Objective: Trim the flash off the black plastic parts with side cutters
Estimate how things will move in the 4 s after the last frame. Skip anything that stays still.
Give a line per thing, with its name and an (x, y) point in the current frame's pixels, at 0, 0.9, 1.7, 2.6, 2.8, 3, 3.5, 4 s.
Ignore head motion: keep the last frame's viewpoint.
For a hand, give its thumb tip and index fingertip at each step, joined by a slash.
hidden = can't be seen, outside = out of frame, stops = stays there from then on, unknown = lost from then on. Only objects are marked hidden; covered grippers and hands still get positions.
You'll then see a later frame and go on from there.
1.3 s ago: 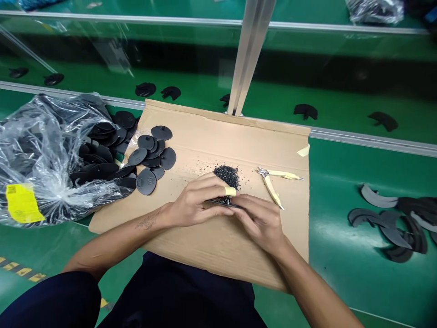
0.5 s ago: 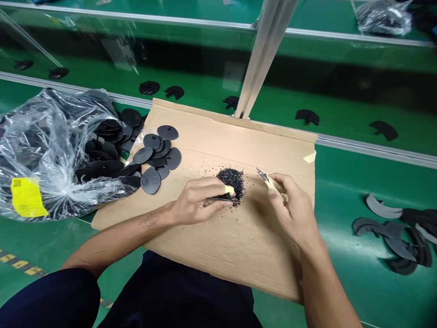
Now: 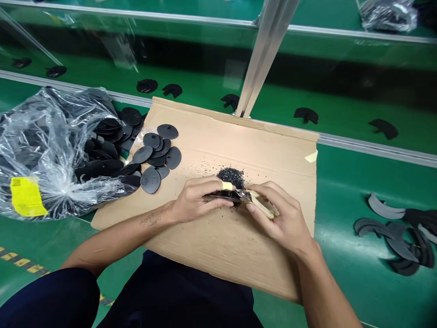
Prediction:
black oval plastic part: (223, 196) (224, 199) (224, 202) stops
left hand: (234, 204)/(235, 190) (236, 206)/(235, 194) (236, 208)/(236, 196) (236, 213)/(237, 202) stops
right hand: (248, 203)/(246, 188) (249, 204)/(245, 188) (248, 205)/(244, 194) (249, 209)/(242, 197) stops

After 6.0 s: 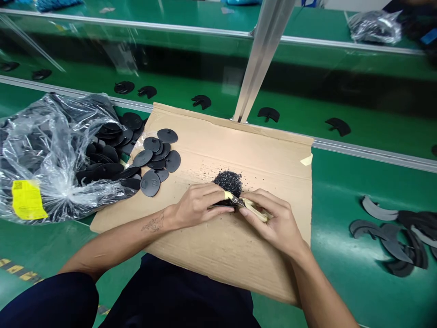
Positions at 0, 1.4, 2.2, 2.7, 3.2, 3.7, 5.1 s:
yellow-handled side cutters: (249, 206) (270, 186) (254, 199) (253, 204) (253, 205) (254, 201) (254, 207)
black oval plastic part: (223, 203) (218, 193) (221, 195) (223, 197) (224, 198) (223, 197) (231, 204)
left hand: (233, 209)/(230, 199) (225, 181)/(229, 178) (231, 197)/(231, 186) (232, 202)/(232, 192) (231, 203)/(233, 195) (229, 198)/(229, 188) (221, 199)/(233, 196)
right hand: (241, 206)/(237, 197) (264, 184)/(263, 179) (247, 202)/(247, 186) (244, 205)/(243, 189) (246, 206)/(243, 193) (240, 207)/(244, 191) (250, 202)/(247, 194)

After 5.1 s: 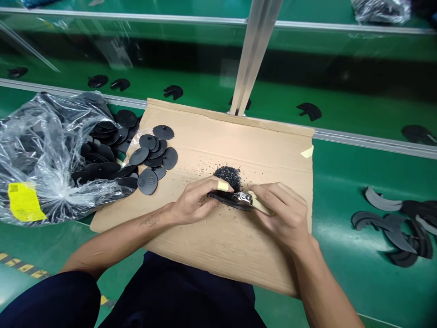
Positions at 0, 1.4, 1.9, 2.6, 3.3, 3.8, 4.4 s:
yellow-handled side cutters: (253, 201) (262, 202) (262, 201) (262, 203) (255, 202) (256, 199) (256, 189)
black oval plastic part: (229, 200) (230, 194) (230, 196) (230, 196) (227, 200) (229, 194) (183, 124)
left hand: (219, 195)/(231, 191) (227, 196)/(223, 193) (229, 200)/(221, 197) (229, 201)/(221, 197) (226, 195)/(232, 192) (230, 198)/(233, 190) (185, 123)/(182, 125)
right hand: (249, 196)/(246, 188) (246, 199)/(247, 192) (247, 197)/(247, 191) (247, 198)/(247, 194) (248, 199)/(243, 192) (247, 195)/(242, 188) (253, 186)/(249, 181)

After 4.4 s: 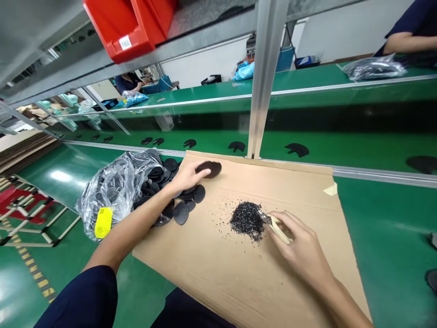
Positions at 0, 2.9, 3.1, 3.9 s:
yellow-handled side cutters: (273, 225) (279, 217) (279, 218) (284, 214)
bunch of black notched plastic parts: hidden hidden (199, 145) (344, 188)
right hand: (269, 222)/(265, 217) (279, 218)/(276, 211) (276, 219)/(276, 213) (281, 214)/(279, 208)

